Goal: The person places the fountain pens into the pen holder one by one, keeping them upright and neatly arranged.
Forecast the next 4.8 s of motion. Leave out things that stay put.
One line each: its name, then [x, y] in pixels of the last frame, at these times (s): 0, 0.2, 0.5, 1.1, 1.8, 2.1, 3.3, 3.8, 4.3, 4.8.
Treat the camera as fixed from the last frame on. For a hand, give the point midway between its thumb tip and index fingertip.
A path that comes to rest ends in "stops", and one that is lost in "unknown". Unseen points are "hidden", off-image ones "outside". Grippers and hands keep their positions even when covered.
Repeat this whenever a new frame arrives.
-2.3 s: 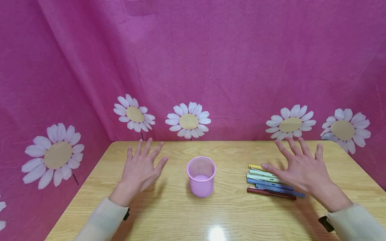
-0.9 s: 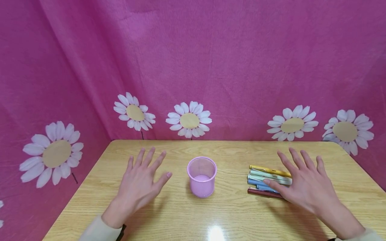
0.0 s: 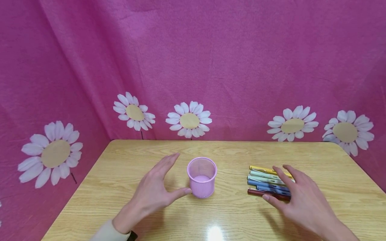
dark red fountain pen: [271, 195] [271, 195] [271, 195] [271, 195] [271, 196] [269, 197] [263, 200] [261, 201] stops
left hand: [188, 168] [191, 168] [195, 168] [198, 163] stops
right hand: [267, 179] [267, 184] [267, 188] [269, 192] [268, 194] [266, 195] [260, 196] [257, 196] [255, 196] [252, 198]

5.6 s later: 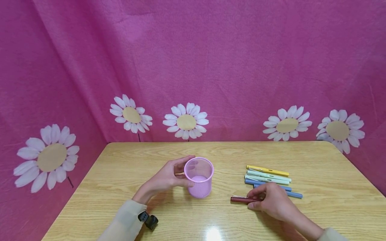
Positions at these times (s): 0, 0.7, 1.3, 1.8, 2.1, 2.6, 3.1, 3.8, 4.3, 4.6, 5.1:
dark red fountain pen: [254, 202] [252, 190] [245, 172] [237, 163] [230, 156] [215, 147] [202, 149] [198, 157] [197, 163] [198, 165] [195, 166]
right hand: [247, 199] [247, 188] [241, 170] [232, 160] [228, 153] [215, 145] [203, 146] [199, 154] [198, 159] [198, 162] [195, 165]

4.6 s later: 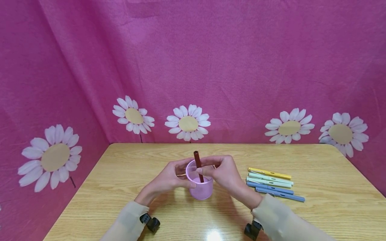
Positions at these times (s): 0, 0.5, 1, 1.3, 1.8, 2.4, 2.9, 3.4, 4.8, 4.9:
dark red fountain pen: [199, 167] [196, 168] [196, 175] stops
right hand: [199, 164] [197, 167] [211, 165] [226, 172] [246, 181] [257, 186] [267, 191] [272, 193] [268, 197] [267, 197]

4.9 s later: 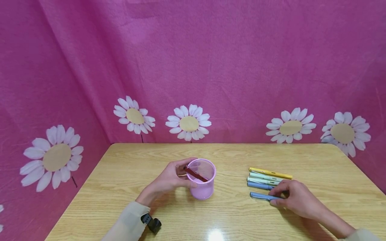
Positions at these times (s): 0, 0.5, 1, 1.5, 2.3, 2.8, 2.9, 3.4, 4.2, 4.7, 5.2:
blue fountain pen: [273, 199] [274, 199] [271, 199] [270, 199] [266, 200] [267, 200] [266, 200] [265, 200] [255, 194] [247, 186] [237, 176]
right hand: [268, 197] [269, 198] [265, 196] [262, 196] [257, 197] [257, 199] [256, 199] [255, 198] [247, 192] [241, 183] [233, 172]

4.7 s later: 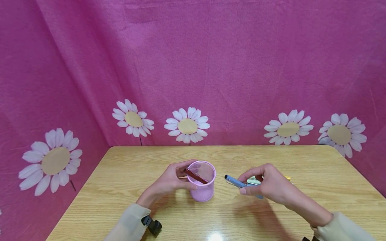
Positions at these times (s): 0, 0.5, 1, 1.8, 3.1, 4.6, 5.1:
blue fountain pen: [244, 187] [235, 177] [224, 167] [208, 156] [199, 170] [195, 177] [195, 177]
right hand: [239, 185] [231, 174] [221, 165] [208, 154] [199, 170] [215, 170] [233, 177]

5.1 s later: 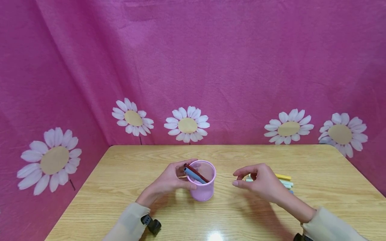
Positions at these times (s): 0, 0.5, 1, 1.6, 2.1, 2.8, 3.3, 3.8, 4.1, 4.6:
right hand: [233, 176] [244, 184] [253, 188] [262, 191] [267, 193] [268, 189] [268, 192] [266, 192] [266, 191] [260, 191]

